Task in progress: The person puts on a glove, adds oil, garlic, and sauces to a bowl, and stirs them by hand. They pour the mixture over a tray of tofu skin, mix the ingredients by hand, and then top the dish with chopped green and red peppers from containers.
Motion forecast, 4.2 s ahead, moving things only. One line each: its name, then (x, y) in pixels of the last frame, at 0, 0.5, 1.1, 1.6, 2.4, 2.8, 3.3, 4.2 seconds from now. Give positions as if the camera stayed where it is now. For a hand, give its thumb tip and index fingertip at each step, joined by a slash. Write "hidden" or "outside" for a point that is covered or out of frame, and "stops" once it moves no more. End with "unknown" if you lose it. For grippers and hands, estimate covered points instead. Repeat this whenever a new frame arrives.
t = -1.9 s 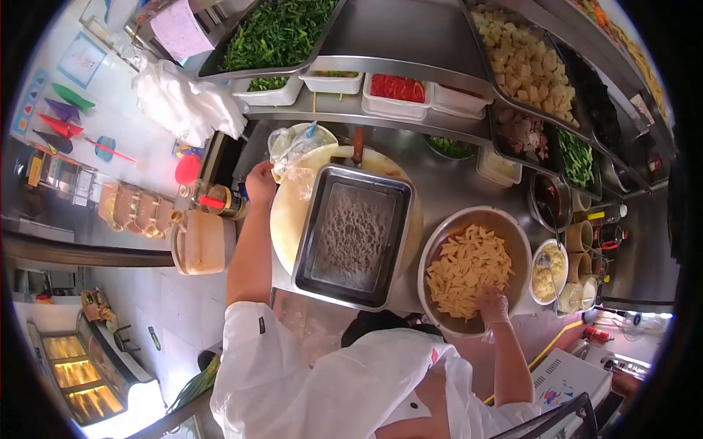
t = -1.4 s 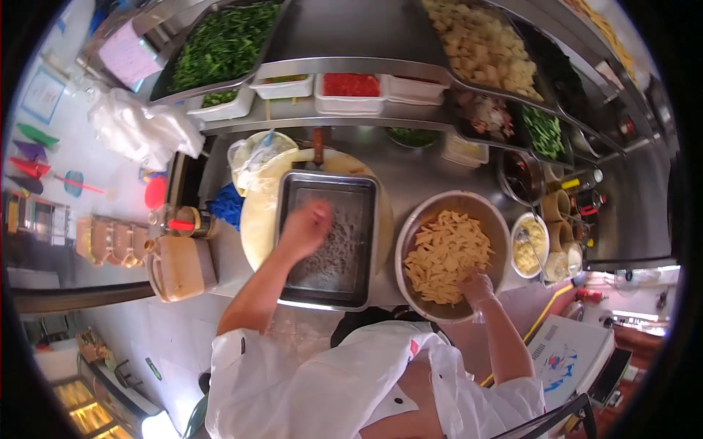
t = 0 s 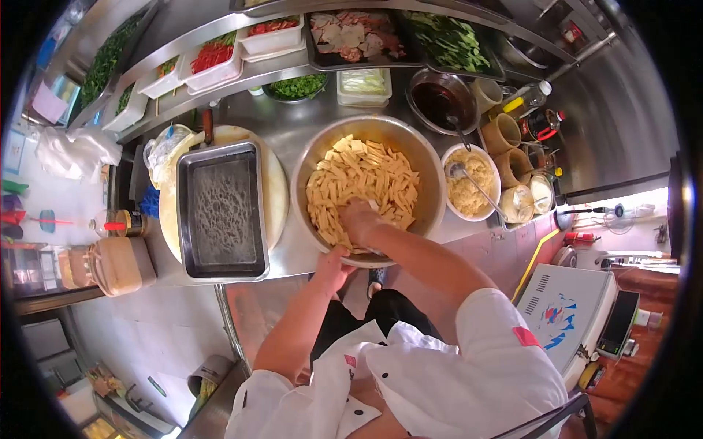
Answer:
large stainless steel mixing bowl: (368, 190) (361, 223) (363, 196) (361, 201) (359, 187) (355, 185) (362, 205) (354, 231)
pile of tofu skin strips: (362, 191) (361, 207) (357, 205) (359, 192) (353, 185) (352, 186) (356, 198) (346, 224)
left hand: (344, 249)/(343, 246) (354, 297)/(352, 289) (352, 263)/(350, 256) (352, 275)/(351, 270) (347, 257)/(343, 257) (349, 252)/(346, 255) (341, 269)/(342, 267) (337, 291)/(333, 289)
right hand: (355, 228)/(350, 214) (381, 236)/(373, 233) (392, 245)/(386, 241) (392, 232)/(388, 228) (380, 220)/(379, 216) (375, 230)/(368, 227) (345, 260)/(341, 257) (364, 241)/(364, 231)

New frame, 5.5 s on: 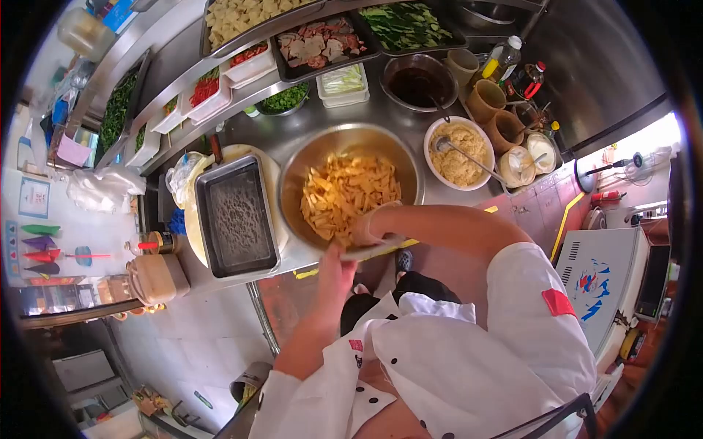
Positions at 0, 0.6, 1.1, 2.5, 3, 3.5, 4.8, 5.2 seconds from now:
large stainless steel mixing bowl: (350, 190) (345, 202) (347, 215) (349, 185) (351, 185) (360, 184) stops
pile of tofu skin strips: (348, 195) (341, 175) (338, 182) (348, 183) (347, 186) (359, 186) stops
left hand: (339, 250)/(336, 245) (339, 265)/(337, 260) (342, 274)/(340, 272) (337, 243)/(339, 241) (341, 243)/(344, 241) (346, 241)/(348, 237) (351, 240)/(347, 242) (347, 236)/(346, 237)
right hand: (372, 243)/(368, 240) (365, 204)/(356, 204) (369, 209)/(359, 204) (364, 198)/(355, 182) (363, 214)/(352, 192) (358, 223)/(352, 209) (370, 225)/(370, 223) (368, 230)/(368, 228)

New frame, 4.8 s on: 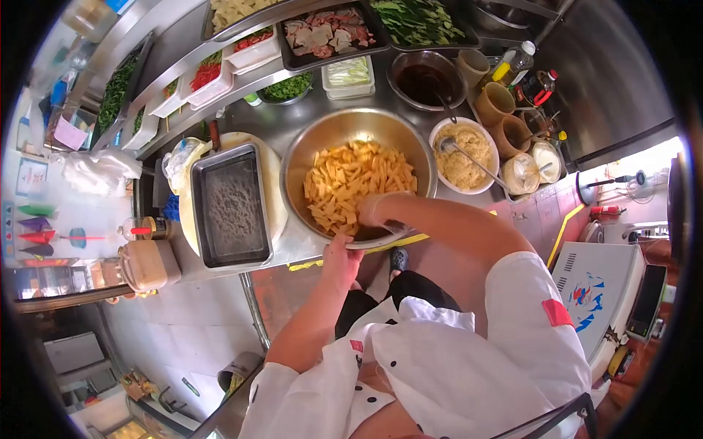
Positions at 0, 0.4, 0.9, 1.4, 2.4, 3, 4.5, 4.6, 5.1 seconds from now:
large stainless steel mixing bowl: (358, 178) (357, 177) (352, 170) (350, 177) (349, 180) (351, 183) stops
pile of tofu skin strips: (358, 184) (355, 185) (351, 173) (347, 166) (347, 185) (350, 188) (339, 187) (341, 188) (336, 190)
right hand: (367, 224)/(368, 221) (365, 228)/(365, 226) (365, 220)/(357, 216) (361, 199)/(357, 197) (308, 198)/(305, 173) (335, 173)/(339, 151) (325, 224)/(317, 199) (323, 220)/(314, 198) (303, 215)/(301, 188)

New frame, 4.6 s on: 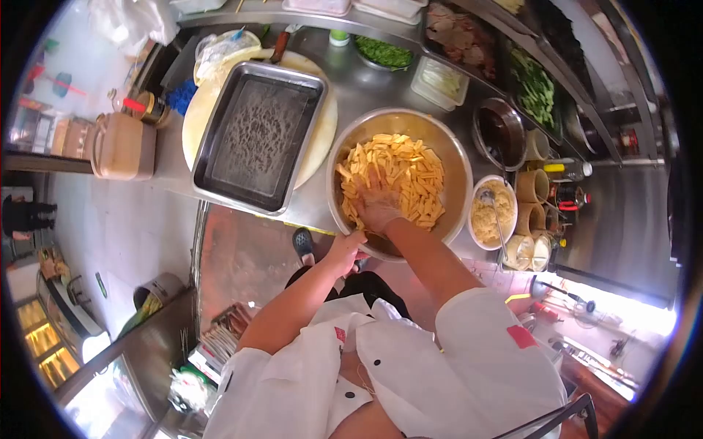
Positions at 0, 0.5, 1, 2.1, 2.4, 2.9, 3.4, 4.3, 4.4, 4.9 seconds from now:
large stainless steel mixing bowl: (400, 184) (399, 185) (399, 185) (404, 194) (395, 211) (412, 180) (390, 202) (391, 204) (398, 192) (411, 184)
pile of tofu skin strips: (392, 182) (393, 182) (393, 182) (386, 196) (395, 190) (404, 174) (399, 165) (400, 162) (392, 181) (394, 188)
left hand: (363, 234)/(365, 232) (365, 235)/(365, 231) (365, 234)/(367, 232) (369, 246)/(368, 239) (356, 265)/(353, 268) (378, 232)/(375, 231) (363, 264)/(362, 262) (359, 264)/(360, 253) (361, 247)/(361, 241) (358, 217)/(353, 216)
right hand: (357, 202)/(358, 175) (345, 188)/(356, 160) (348, 186)/(349, 165) (377, 242)/(369, 237) (388, 239)/(383, 234) (391, 229)/(389, 226) (392, 216)/(391, 209) (402, 211)/(399, 206) (404, 236)/(399, 231) (493, 165)/(482, 152)

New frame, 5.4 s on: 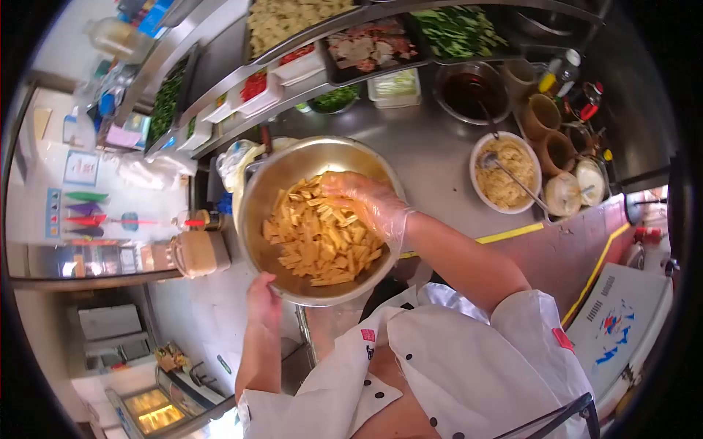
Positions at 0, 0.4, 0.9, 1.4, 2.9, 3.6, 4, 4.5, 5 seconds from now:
large stainless steel mixing bowl: (321, 221) (204, 222) (170, 226) (165, 226) (158, 225) (176, 225) (170, 233) (156, 242) (171, 229)
pile of tofu skin strips: (322, 230) (214, 224) (225, 220) (257, 213) (241, 243) stops
left hand: (269, 274)/(272, 265) (192, 252)/(188, 239) (185, 262)/(187, 259) (179, 266)/(179, 267) (169, 270)/(155, 256) (179, 268)/(170, 250) (174, 272)/(167, 257) (166, 281)/(165, 281) (178, 273)/(176, 281)
right hand: (341, 180)/(328, 183) (296, 174)/(292, 184) (283, 192)/(278, 199) (283, 194)/(279, 201) (199, 186)/(202, 185) (174, 221)/(171, 213) (188, 188)/(190, 178) (195, 173)/(194, 163) (234, 219)/(236, 224)

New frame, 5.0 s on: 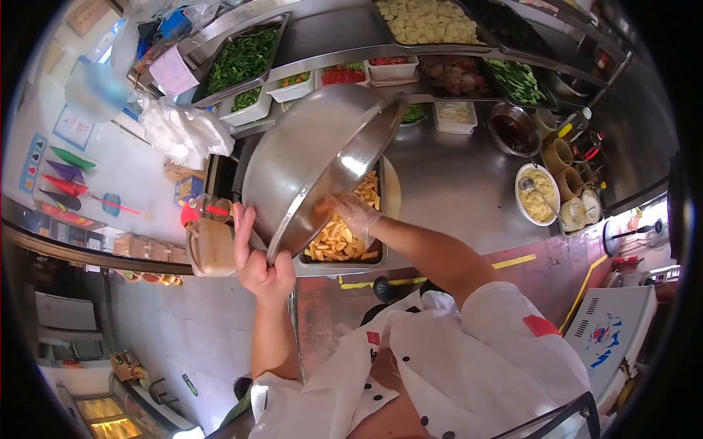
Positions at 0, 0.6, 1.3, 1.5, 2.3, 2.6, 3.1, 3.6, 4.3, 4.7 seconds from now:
large stainless steel mixing bowl: (315, 169) (299, 200) (294, 234) (431, 201) (470, 191) stops
pile of tofu skin strips: (345, 224) (345, 224) (345, 224) (345, 224) (338, 205) (331, 206) (336, 210) (349, 213) (358, 206) (361, 197)
rectangular metal tray: (346, 219) (346, 219) (346, 219) (346, 219) (346, 219) (346, 219) (326, 206) (344, 211) (358, 205) (360, 197)
left hand: (271, 248)/(264, 261) (268, 285)/(268, 295) (272, 317)/(254, 306) (391, 241)/(378, 227) (361, 284)/(364, 284) (328, 284)/(333, 284) (328, 260)/(329, 265) (335, 269)/(336, 273) (349, 263)/(350, 266) (355, 257)/(355, 259)
right hand: (330, 198)/(320, 207) (371, 164)/(350, 171) (381, 122)/(358, 135) (435, 127)/(416, 143) (353, 209)/(349, 194) (355, 240)/(351, 229) (349, 210)/(348, 206) (456, 163)/(459, 159) (471, 214)/(477, 185) (471, 211)/(476, 180)

